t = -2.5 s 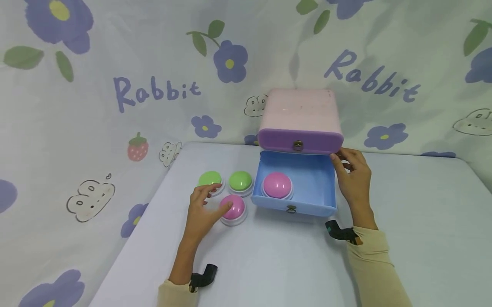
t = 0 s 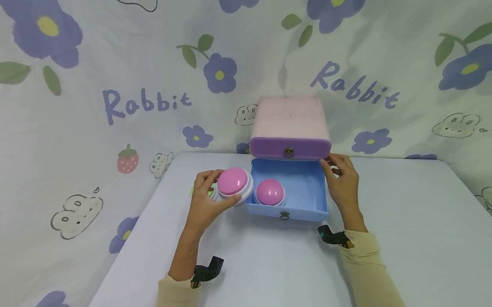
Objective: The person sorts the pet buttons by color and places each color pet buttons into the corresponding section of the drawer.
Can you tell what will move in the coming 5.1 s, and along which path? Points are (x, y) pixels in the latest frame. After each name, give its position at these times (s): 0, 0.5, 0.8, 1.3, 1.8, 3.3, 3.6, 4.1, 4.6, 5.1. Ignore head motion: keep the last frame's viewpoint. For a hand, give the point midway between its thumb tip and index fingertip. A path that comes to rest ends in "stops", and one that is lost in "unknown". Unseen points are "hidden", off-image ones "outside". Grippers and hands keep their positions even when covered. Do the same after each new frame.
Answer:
pink pet button: (234, 183) (259, 184) (276, 182) (295, 183) (307, 191) (305, 195) stops
blue drawer: (288, 191) (288, 191) (288, 191) (288, 191) (288, 191) (288, 189) (288, 190) (289, 188) (288, 181) (289, 178)
left hand: (224, 184) (249, 184) (266, 185) (286, 185) (300, 188) (280, 219) (280, 218) (280, 215) (280, 200) (281, 189)

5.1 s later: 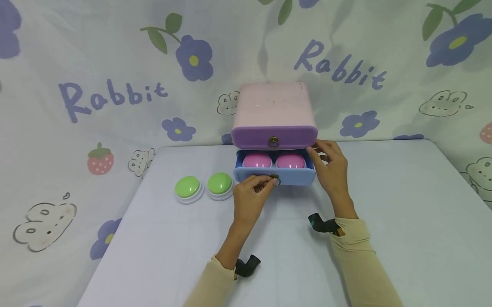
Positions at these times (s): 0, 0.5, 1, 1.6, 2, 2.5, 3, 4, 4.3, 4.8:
blue drawer: (274, 170) (274, 165) (274, 161) (273, 158) stops
left hand: (266, 182) (265, 173) (265, 168) (265, 163) (265, 162) (233, 167) (253, 177) (262, 177) (262, 180) (262, 189)

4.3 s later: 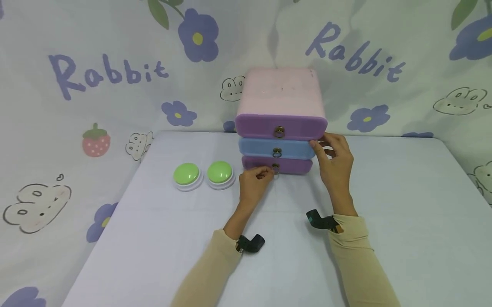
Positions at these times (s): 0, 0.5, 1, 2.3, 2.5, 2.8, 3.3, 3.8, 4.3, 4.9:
purple drawer: (277, 165) (278, 171) (277, 178) (276, 186) (276, 187) (276, 191) stops
left hand: (264, 173) (264, 182) (263, 194) (261, 212) (260, 215) (259, 221) (258, 224) (186, 194) (170, 178) (175, 177)

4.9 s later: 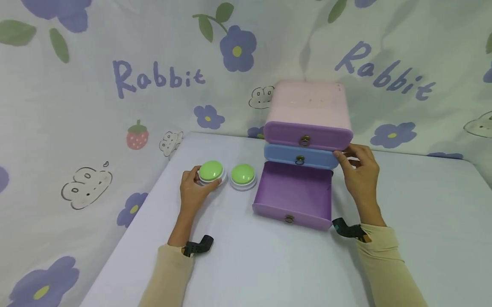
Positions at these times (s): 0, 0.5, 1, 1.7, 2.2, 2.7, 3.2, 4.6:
green pet button: (211, 173) (242, 172) (275, 180) (286, 193) stops
green pet button: (244, 176) (244, 176) (244, 176) (244, 176) (244, 176) (244, 176) (241, 175) (284, 175)
left hand: (202, 175) (233, 174) (266, 182) (247, 175) (230, 176) (232, 177) (233, 177) (274, 176)

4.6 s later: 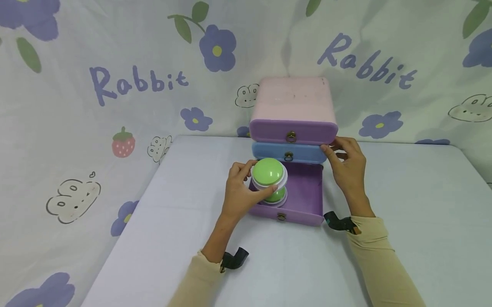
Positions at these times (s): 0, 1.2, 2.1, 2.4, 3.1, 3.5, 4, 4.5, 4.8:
purple drawer: (286, 194) (286, 194) (286, 194) (287, 195) (287, 193) (287, 191) (287, 186) (289, 181) (290, 179)
green pet button: (269, 174) (308, 197) stops
left hand: (260, 176) (294, 188) (270, 222) (272, 222) (273, 216) (274, 214) (274, 205) (277, 194) (278, 190)

